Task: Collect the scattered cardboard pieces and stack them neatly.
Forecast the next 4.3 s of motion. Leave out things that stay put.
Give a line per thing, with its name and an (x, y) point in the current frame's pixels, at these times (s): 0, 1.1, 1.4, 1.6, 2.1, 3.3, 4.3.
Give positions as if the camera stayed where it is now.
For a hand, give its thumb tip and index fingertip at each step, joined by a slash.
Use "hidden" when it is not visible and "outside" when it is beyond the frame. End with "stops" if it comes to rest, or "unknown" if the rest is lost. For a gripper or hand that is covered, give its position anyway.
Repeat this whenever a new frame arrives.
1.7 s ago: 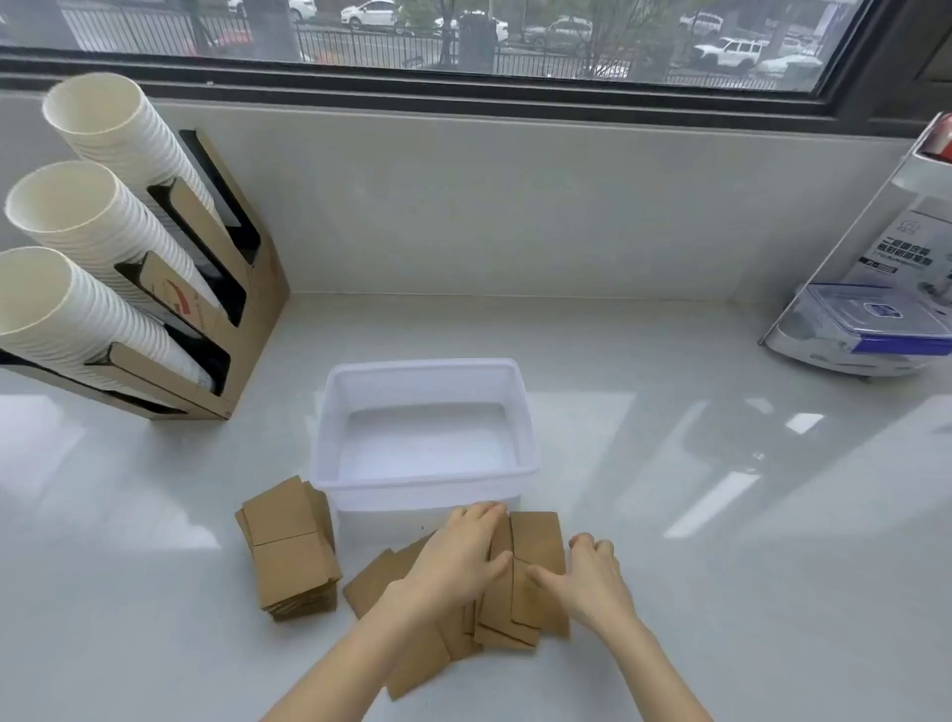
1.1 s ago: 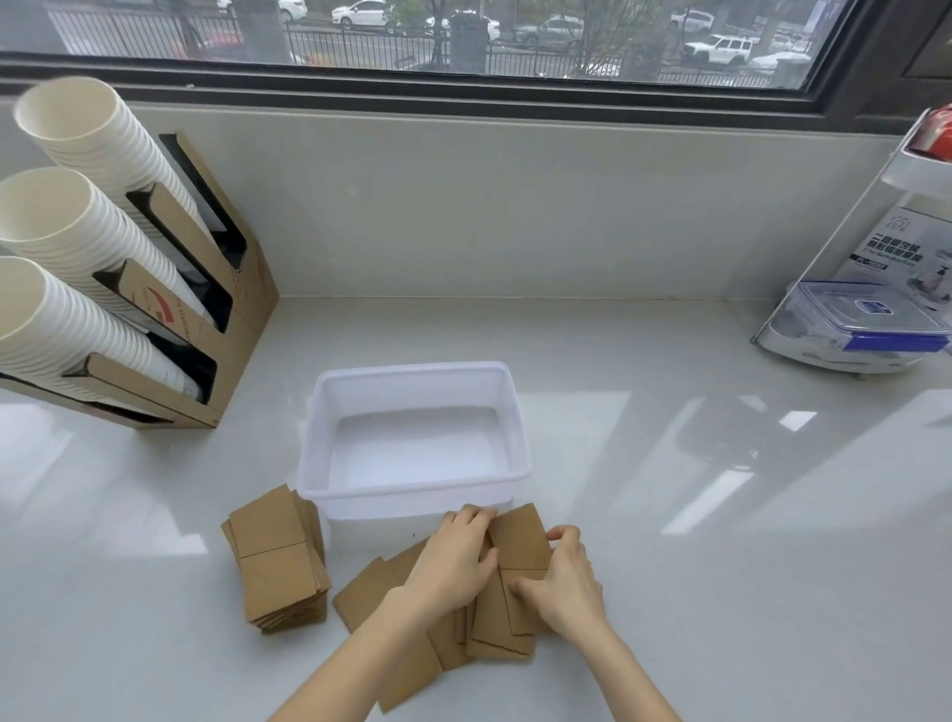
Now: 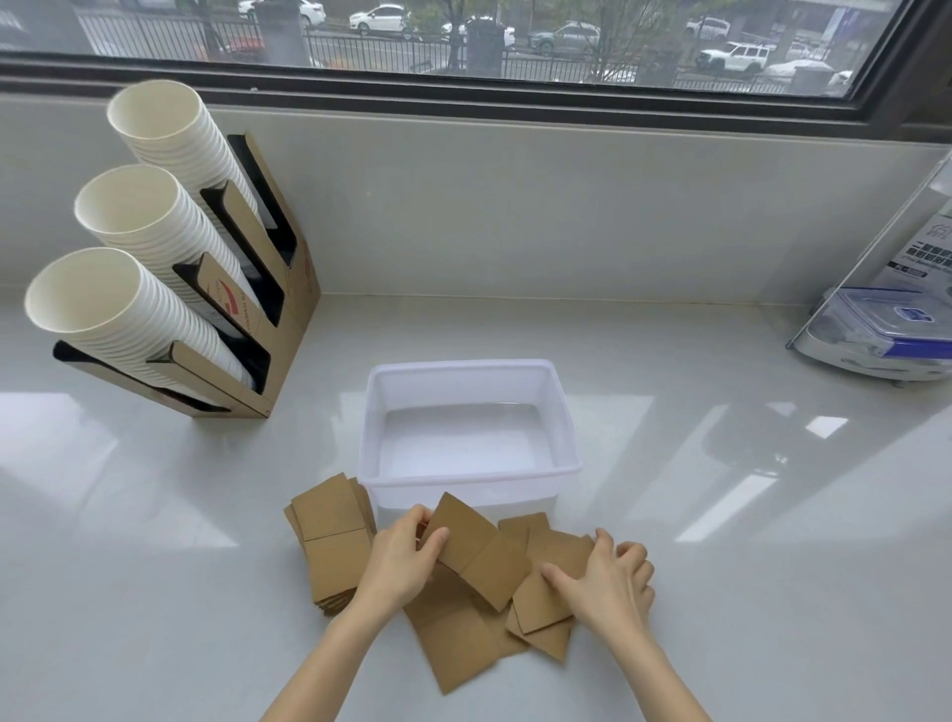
brown cardboard sleeve: (476, 551) (462, 530) (455, 514) hidden hidden hidden hidden
brown cardboard sleeve: (549, 581) (522, 550) (496, 543) (488, 552) (459, 534) (432, 527) hidden
brown cardboard sleeve: hidden (570, 570) (570, 570) (570, 570) (525, 555) (509, 530) (436, 537)
brown cardboard sleeve: (547, 637) (547, 637) (547, 637) (547, 637) (547, 637) (547, 637) (526, 562)
left hand: (444, 522)/(443, 532) (439, 510)/(450, 523) (448, 505)/(466, 521) (464, 519)/(469, 523) (430, 516)/(435, 521) (410, 521)/(429, 523) (398, 514)/(407, 504)
right hand: (544, 557)/(600, 524) (516, 492)/(503, 470) (478, 478)/(464, 441) (465, 484)/(449, 450) (540, 535)/(546, 516) (562, 513)/(559, 494) (509, 583)/(567, 555)

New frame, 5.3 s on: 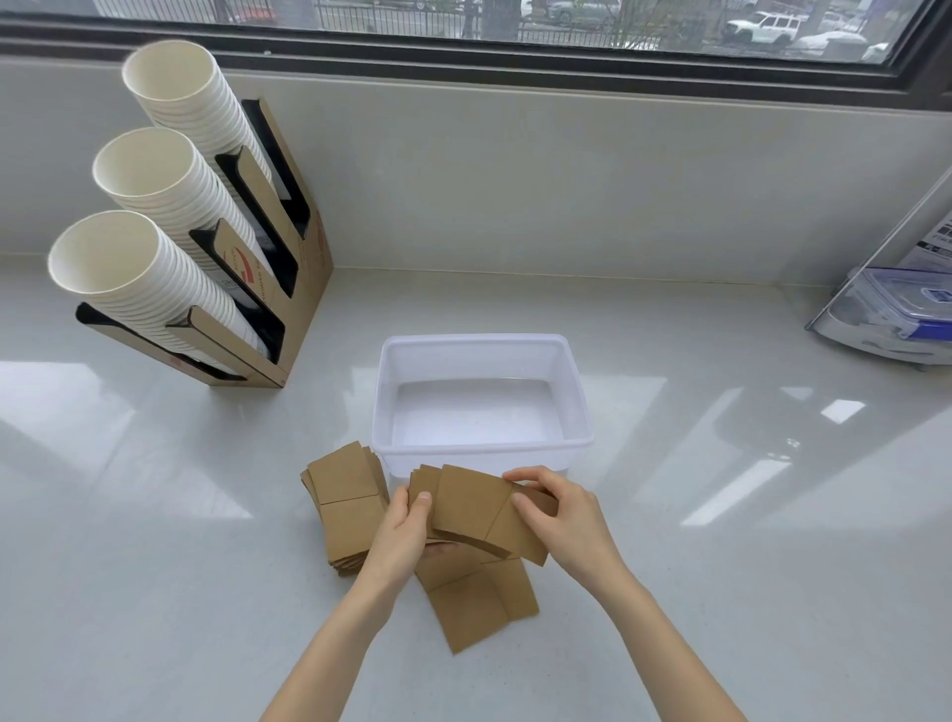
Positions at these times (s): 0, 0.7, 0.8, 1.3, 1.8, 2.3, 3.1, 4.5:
brown cardboard sleeve: (492, 512) (441, 488) (427, 483) (395, 480) (394, 475) (395, 477) hidden hidden
brown cardboard sleeve: (463, 592) (463, 592) (463, 592) (440, 563) (459, 564) (472, 493) (422, 482) (420, 489)
brown cardboard sleeve: (513, 585) (513, 585) (513, 585) (513, 585) (513, 585) (513, 585) (513, 585) (505, 500)
left hand: (423, 486)/(443, 481) (406, 475)/(406, 466) (393, 471)/(393, 463) (365, 468)/(361, 454) (364, 462)/(361, 452) (394, 471)/(404, 464) (390, 469)/(385, 458) (414, 478)/(419, 469)
right hand: (515, 493)/(497, 480) (513, 495)/(511, 472) (494, 516)/(500, 496) (441, 593)/(476, 536) (491, 542)/(464, 529) (497, 472)/(474, 459) (490, 501)/(504, 478) (521, 470)/(516, 465)

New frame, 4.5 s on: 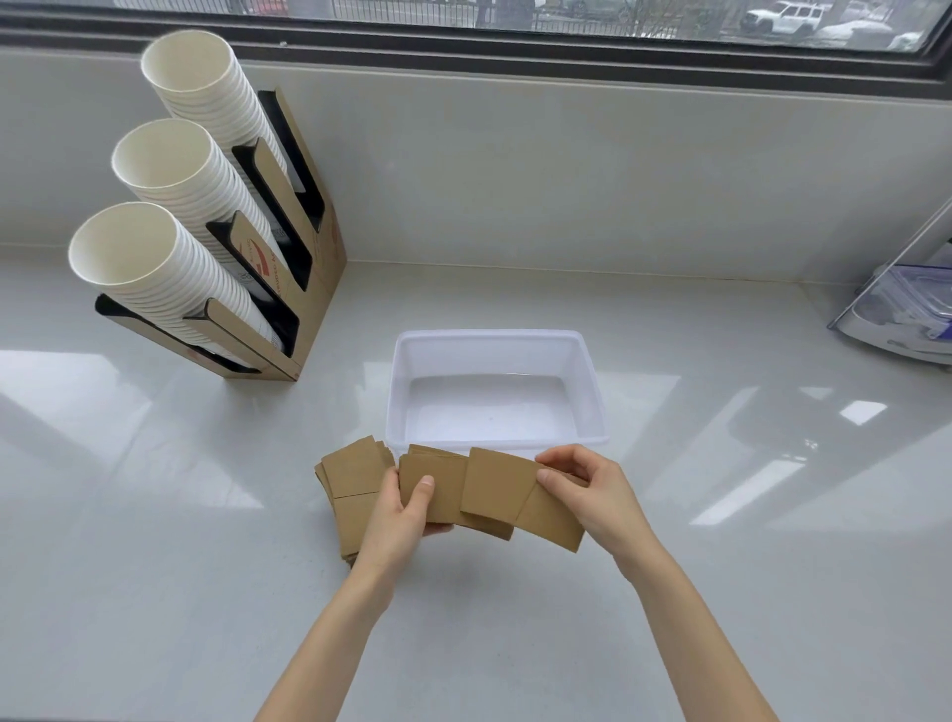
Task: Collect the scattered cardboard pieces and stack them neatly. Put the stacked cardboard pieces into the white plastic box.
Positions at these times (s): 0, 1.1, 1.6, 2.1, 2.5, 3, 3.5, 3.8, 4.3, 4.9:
thick stack of brown cardboard sleeves: (353, 491) (353, 491) (353, 491) (353, 491) (353, 491) (353, 491) (334, 454) (340, 458) (342, 462) (342, 470)
brown cardboard sleeve: (522, 499) (511, 529) (519, 541) (525, 513) (460, 475) (352, 451) (345, 461) hidden hidden hidden
left hand: (428, 474)/(433, 465) (477, 526)/(469, 499) (472, 546)/(472, 521) (474, 518)/(481, 503) (419, 473)/(419, 455) (325, 434)/(329, 422) (330, 440)/(332, 425) (339, 450)/(342, 432) (347, 448)/(351, 433) (351, 455)/(360, 453)
right hand: (536, 468)/(532, 462) (546, 524)/(545, 496) (556, 553)/(546, 509) (557, 529)/(553, 487) (498, 509)/(502, 467) (399, 472)/(399, 468) (381, 491)/(387, 484) (385, 497)/(392, 485) (376, 506)/(407, 494) (375, 512)/(389, 525)

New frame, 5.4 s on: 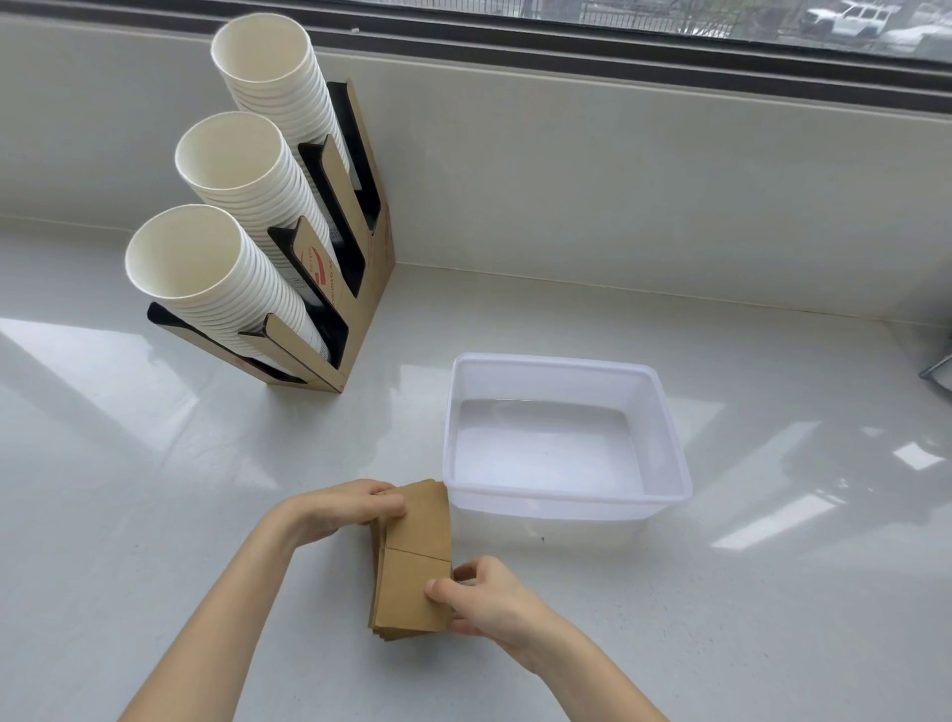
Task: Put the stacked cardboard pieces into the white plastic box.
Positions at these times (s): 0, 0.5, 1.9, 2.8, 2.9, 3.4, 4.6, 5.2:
thick stack of brown cardboard sleeves: (412, 557) (400, 569) (562, 578) (578, 580) (580, 580) (588, 580) (613, 478) (590, 428)
left hand: (410, 509)/(410, 517) (401, 531)/(397, 508) (501, 605)/(499, 511) (519, 606)/(517, 514) (518, 606)/(514, 522) (524, 609)/(515, 523) (518, 449)/(525, 428) (525, 408)/(525, 384)
right hand: (421, 578)/(436, 580) (418, 595)/(439, 567) (568, 608)/(594, 517) (573, 608)/(601, 520) (573, 610)/(599, 523) (580, 617)/(598, 526) (585, 496)/(572, 476) (539, 428)/(520, 419)

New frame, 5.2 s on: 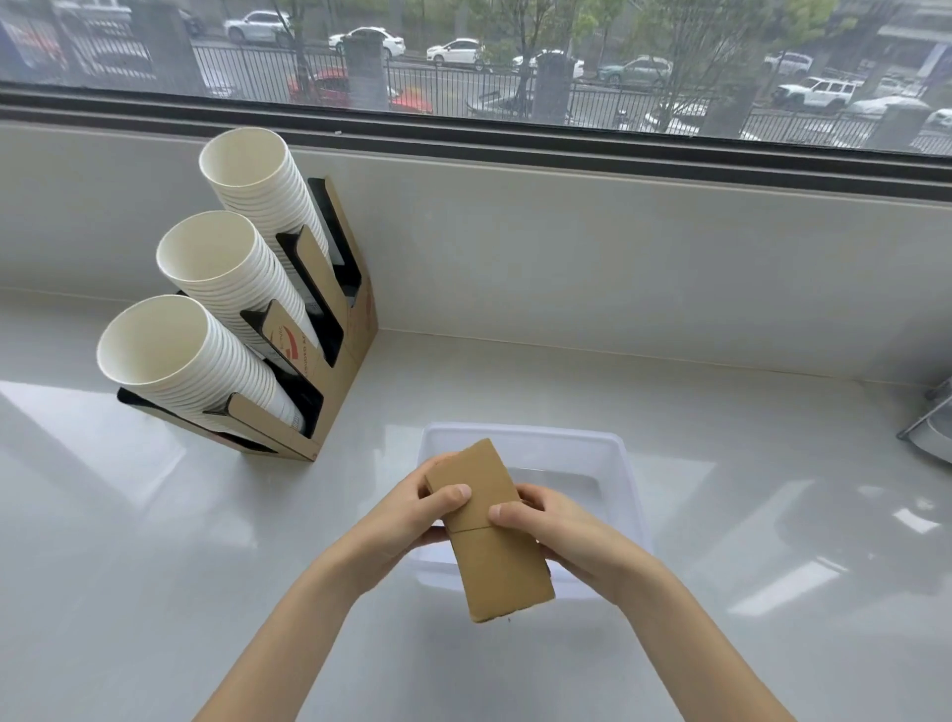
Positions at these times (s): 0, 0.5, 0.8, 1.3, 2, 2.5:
thick stack of brown cardboard sleeves: (491, 530) (496, 477) (478, 493) (447, 501) stops
left hand: (471, 488)/(478, 460) (414, 434)/(417, 428) (419, 469)/(418, 452) stops
right hand: (485, 509)/(476, 495) (497, 458)/(483, 478) (474, 474)/(470, 496) (451, 482)/(458, 499) (437, 476)/(447, 489) (457, 481)/(480, 479)

